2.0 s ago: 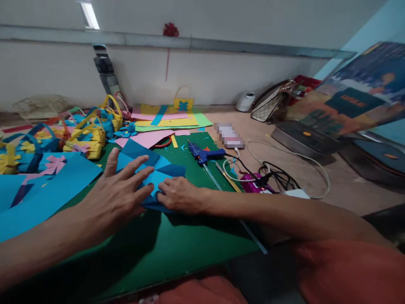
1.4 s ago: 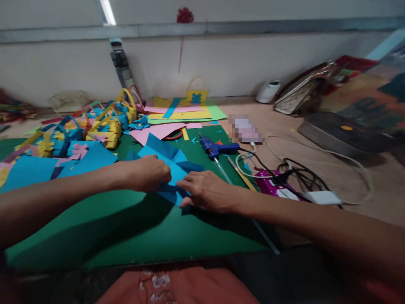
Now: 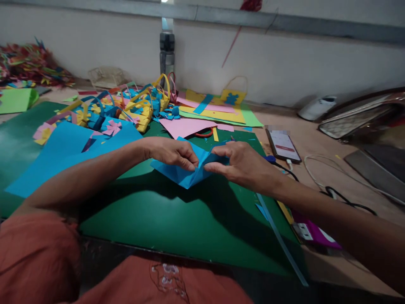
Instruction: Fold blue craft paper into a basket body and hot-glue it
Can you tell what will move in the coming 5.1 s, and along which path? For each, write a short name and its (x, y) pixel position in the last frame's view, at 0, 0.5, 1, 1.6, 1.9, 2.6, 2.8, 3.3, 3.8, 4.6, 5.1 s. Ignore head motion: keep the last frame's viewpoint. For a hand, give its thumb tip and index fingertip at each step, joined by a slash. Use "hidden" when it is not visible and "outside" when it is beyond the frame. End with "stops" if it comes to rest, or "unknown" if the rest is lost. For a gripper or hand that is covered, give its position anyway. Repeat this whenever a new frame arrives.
folded blue craft paper: (194, 166) (192, 167) (204, 152) (209, 165) (210, 169) (213, 167) (212, 167) (222, 165) (220, 165) (218, 166) (213, 158)
left hand: (195, 171)/(181, 169) (195, 170)/(181, 167) (189, 169)/(184, 173) (178, 192)/(183, 188) (170, 194)/(173, 192) (186, 226)/(186, 201) (189, 227)/(185, 193) (192, 225)/(185, 191) (192, 221)/(186, 192) (187, 207)/(178, 207) (188, 195)/(189, 194)
right hand: (205, 165)/(218, 168) (204, 163)/(223, 162) (205, 169)/(210, 172) (209, 201)/(203, 203) (206, 195)/(198, 190) (205, 196)/(192, 189) (203, 193)/(191, 188) (205, 190)/(196, 188) (203, 192)/(200, 198) (189, 205)/(192, 190) (199, 187)/(195, 188)

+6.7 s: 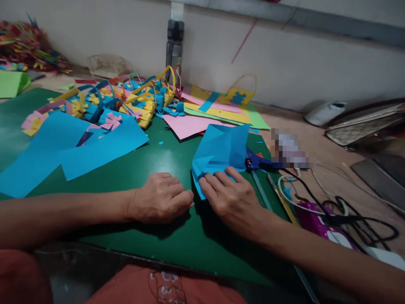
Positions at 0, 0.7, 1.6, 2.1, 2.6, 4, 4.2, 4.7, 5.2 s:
folded blue craft paper: (219, 158) (224, 164) (220, 173) (220, 173) (220, 168) (219, 163) (219, 161) (220, 162) (222, 163)
left hand: (191, 201)/(186, 197) (175, 200)/(190, 186) (171, 196)/(175, 189) (170, 195)/(179, 186) (175, 197)/(183, 192) (174, 194)/(175, 191) (173, 194)/(175, 191) (174, 194)/(177, 189) (176, 193)/(178, 192)
right hand: (210, 187)/(203, 184) (202, 197)/(200, 195) (208, 201)/(205, 203) (211, 200)/(206, 200) (208, 198)/(202, 195) (207, 190)/(201, 189) (206, 187)/(200, 187) (215, 195)/(206, 190) (224, 198)/(211, 194)

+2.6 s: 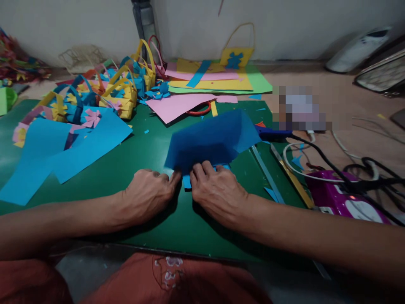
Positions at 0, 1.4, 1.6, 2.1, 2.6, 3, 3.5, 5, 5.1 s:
folded blue craft paper: (211, 146) (210, 141) (210, 139) (211, 140) (212, 141) (209, 135) (210, 136) (212, 149) (210, 149)
right hand: (201, 181)/(196, 178) (197, 172)/(193, 173) (196, 170)/(192, 171) (208, 177)/(200, 173) (216, 178)/(204, 176) (203, 165)/(195, 165) (197, 168)/(194, 171) (227, 182)/(211, 171) (226, 184)/(211, 171)

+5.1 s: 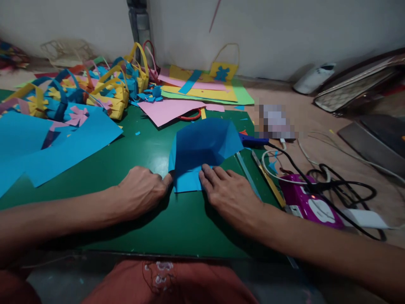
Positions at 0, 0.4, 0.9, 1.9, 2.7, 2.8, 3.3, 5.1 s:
folded blue craft paper: (200, 152) (187, 149) (164, 148) (153, 146) (192, 188) (193, 187) (198, 188) (185, 201)
blue hot glue gun: (247, 140) (247, 140) (247, 140) (247, 140) (247, 140) (247, 140) (247, 140) (237, 138)
left hand: (155, 183)/(167, 177) (159, 184)/(167, 178) (119, 158)/(148, 137) (129, 100)/(152, 115) (163, 155)/(174, 149) (163, 155)/(176, 148) (173, 150)/(188, 150) (179, 157)/(179, 165)
right hand: (213, 185)/(200, 173) (206, 185)/(203, 181) (196, 151)/(195, 152) (168, 178)/(163, 178) (221, 160)/(219, 174) (220, 160)/(218, 174) (213, 151)/(199, 146) (256, 138)/(252, 134)

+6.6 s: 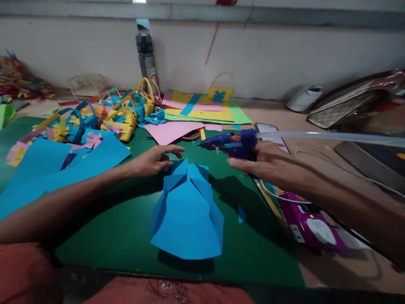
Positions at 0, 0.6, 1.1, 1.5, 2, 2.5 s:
folded blue craft paper: (187, 213) (185, 219) (193, 218) (195, 218) (198, 220) (201, 217)
blue hot glue gun: (233, 144) (223, 152) (208, 161) (205, 159) (206, 167) (204, 162)
right hand: (226, 159)/(249, 166) (219, 168)/(226, 173) (207, 176)/(217, 174) (202, 174)/(214, 170) (205, 182)/(224, 177) (205, 176)/(218, 170)

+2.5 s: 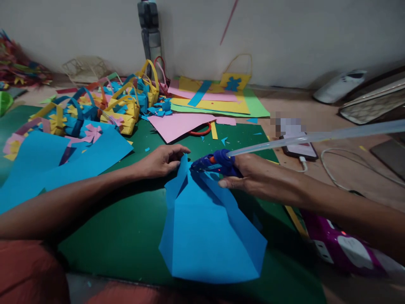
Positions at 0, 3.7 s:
folded blue craft paper: (210, 225) (220, 225)
blue hot glue gun: (216, 163) (235, 156)
left hand: (178, 162)/(190, 154) (187, 186)/(198, 178)
right hand: (218, 180)/(234, 175) (238, 172)/(259, 173)

